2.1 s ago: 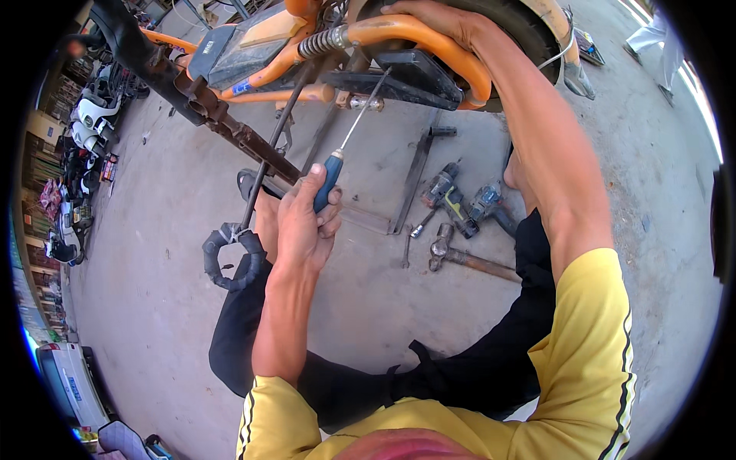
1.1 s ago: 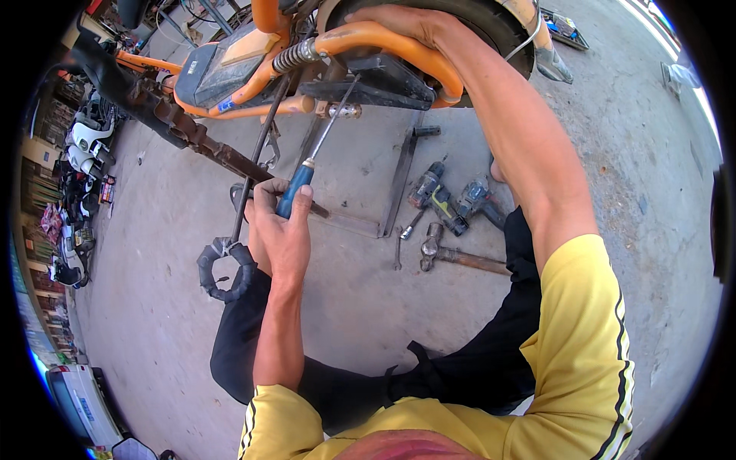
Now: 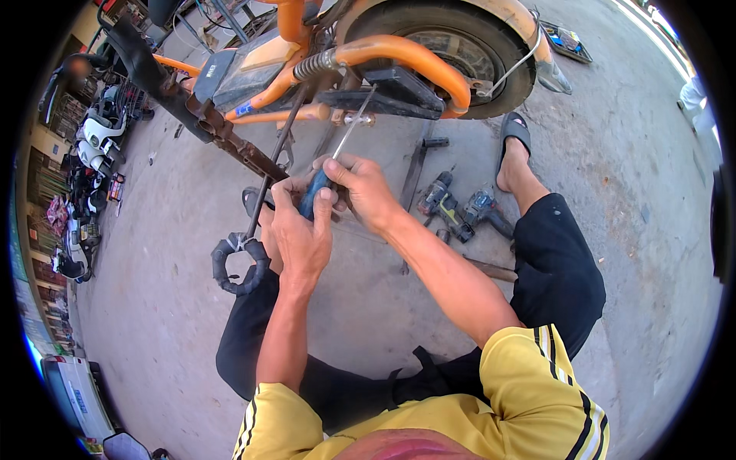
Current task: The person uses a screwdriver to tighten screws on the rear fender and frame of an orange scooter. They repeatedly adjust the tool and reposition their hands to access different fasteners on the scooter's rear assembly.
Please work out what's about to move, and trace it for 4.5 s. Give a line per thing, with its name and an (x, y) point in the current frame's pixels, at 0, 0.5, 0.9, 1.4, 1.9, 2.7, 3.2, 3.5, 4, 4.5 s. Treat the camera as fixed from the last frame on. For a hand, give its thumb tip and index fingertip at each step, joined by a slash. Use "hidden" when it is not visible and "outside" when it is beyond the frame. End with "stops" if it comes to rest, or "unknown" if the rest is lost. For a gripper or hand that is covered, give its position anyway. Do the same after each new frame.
blue-handled screwdriver: (335, 158) (338, 157) (340, 158) (336, 162) (334, 159) (338, 163) (337, 163) (340, 162) (339, 176) (342, 192)
left hand: (321, 187)/(309, 187) (310, 182)/(324, 193) (327, 197)/(312, 192) (330, 197)/(310, 195) (327, 195)/(307, 185) (329, 196)/(317, 197) (334, 197)/(314, 194) (319, 185)/(336, 206) (339, 87)/(343, 80) (354, 70)/(363, 67)
right hand: (326, 160)/(315, 169) (327, 159)/(321, 170) (328, 162)/(321, 169) (330, 166)/(322, 169) (321, 160)/(316, 171) (328, 171)/(324, 172) (330, 166)/(327, 170) (326, 164)/(325, 176) (322, 182)/(332, 191) (329, 204)/(340, 208)

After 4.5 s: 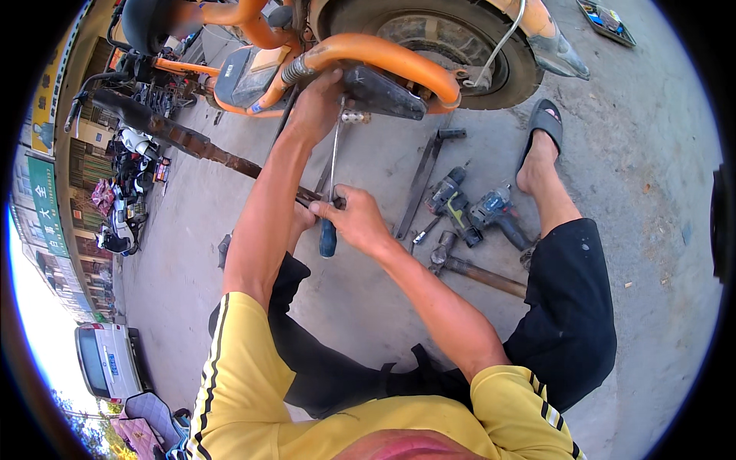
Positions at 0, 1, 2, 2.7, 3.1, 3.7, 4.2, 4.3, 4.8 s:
blue-handled screwdriver: (331, 193) (349, 172) (323, 172) (323, 173) (319, 169) (322, 172) (316, 170) stops
left hand: (338, 69)/(352, 63) (350, 90)/(356, 81) (322, 201)/(313, 188) (324, 204)/(310, 190) (319, 200)/(303, 183) (319, 198)/(312, 187) (317, 197)/(305, 186) (315, 197)/(299, 184) (318, 194)/(298, 180)
right hand: (316, 206)/(331, 208) (336, 167)/(338, 181) (348, 32)/(376, 33) (337, 32)/(363, 49) (338, 33)/(364, 50) (325, 26)/(340, 50) (326, 28)/(333, 52) (327, 28)/(335, 52) (322, 29)/(329, 54)

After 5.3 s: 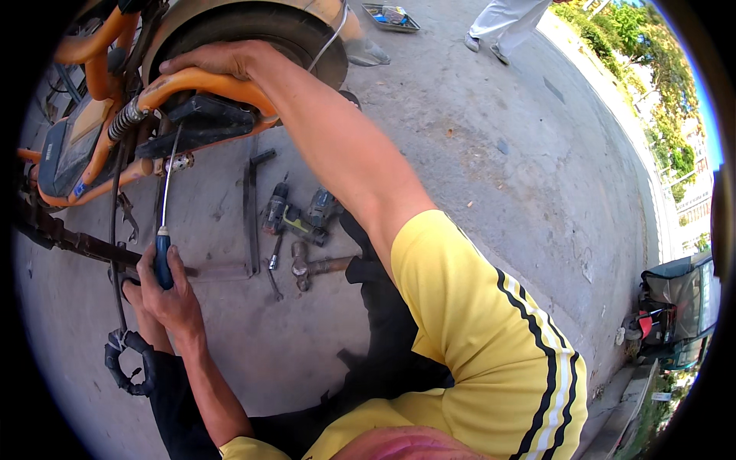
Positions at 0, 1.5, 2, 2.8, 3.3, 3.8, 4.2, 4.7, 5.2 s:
left hand: (170, 249)/(151, 245) (184, 256)/(166, 246) (185, 255)/(164, 247) (181, 248)/(163, 247) (183, 249)/(169, 248) (183, 248)/(167, 248) (172, 244)/(171, 252) (175, 233)/(163, 241) (172, 234)/(179, 246)
right hand: (161, 75)/(168, 88) (159, 76)/(169, 83) (161, 69)/(170, 79) (172, 64)/(181, 85) (179, 55)/(179, 83) (174, 57)/(172, 81) (170, 58)/(169, 86) (175, 60)/(179, 83) (176, 61)/(183, 85)

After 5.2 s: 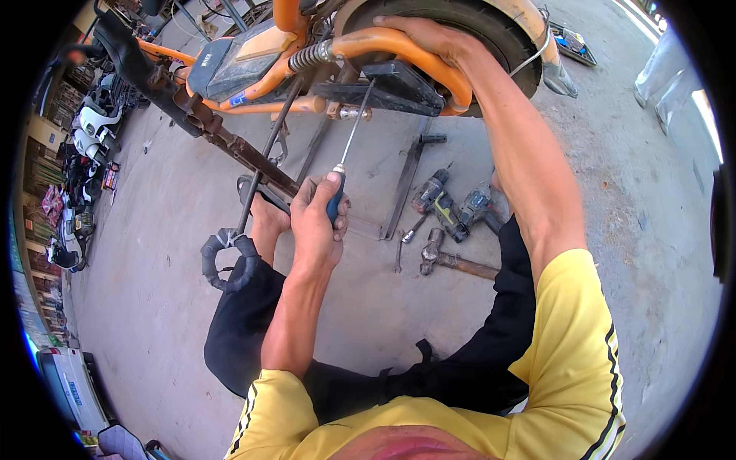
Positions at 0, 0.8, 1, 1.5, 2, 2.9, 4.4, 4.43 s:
left hand: (334, 174)/(334, 186) (313, 190)/(308, 179) (334, 201)/(312, 192) (319, 175)/(325, 179) (315, 187)/(319, 198) (312, 181)/(308, 191) (334, 176)/(318, 178) (338, 176)/(316, 175)
right hand: (375, 23)/(377, 47) (328, 165)/(318, 171) (328, 166)/(318, 171) (329, 160)/(322, 162) (327, 167)/(320, 168) (327, 152)/(320, 160) (361, 24)/(365, 51) (361, 23)/(365, 49)

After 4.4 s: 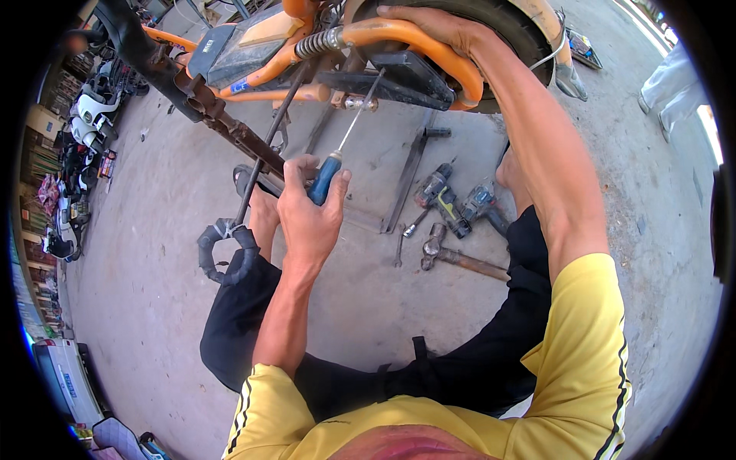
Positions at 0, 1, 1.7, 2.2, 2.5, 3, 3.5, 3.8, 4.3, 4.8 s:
left hand: (344, 168)/(321, 166) (334, 168)/(321, 180) (292, 166)/(305, 161) (333, 195)/(311, 185) (331, 186)/(309, 179) (328, 181)/(315, 191) (336, 178)/(317, 183) (328, 164)/(325, 185) (344, 178)/(321, 186) (322, 159)/(330, 176)
right hand: (376, 12)/(377, 39) (376, 14)/(368, 38) (338, 148)/(339, 147) (345, 124)/(343, 134) (404, 22)/(405, 18) (383, 10)/(374, 40) (386, 8)/(381, 32) (386, 19)/(388, 45) (390, 5)/(380, 26) (386, 12)/(385, 38)

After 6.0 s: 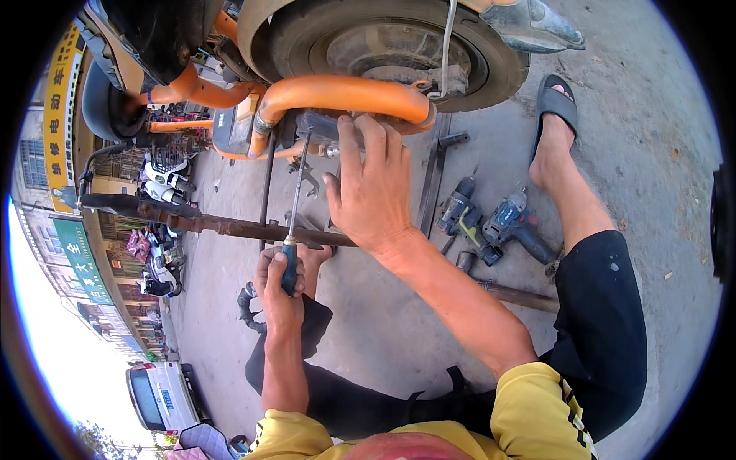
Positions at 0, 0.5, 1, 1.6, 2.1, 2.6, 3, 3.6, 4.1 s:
blue-handled screwdriver: (290, 235) (289, 237) (290, 234) (371, 272) hidden hidden hidden hidden (607, 387)
left hand: (276, 253)/(285, 255) (293, 252)/(281, 251) (280, 243)/(293, 247) (266, 275)/(239, 250) (181, 170)/(197, 175) (181, 169)/(186, 169) (175, 182)/(185, 182) (176, 178)/(182, 177) (177, 209)/(183, 197)
right hand: (334, 179)/(346, 119) (346, 183)/(351, 136) (356, 190)/(361, 141) (357, 273)/(355, 272) unknown

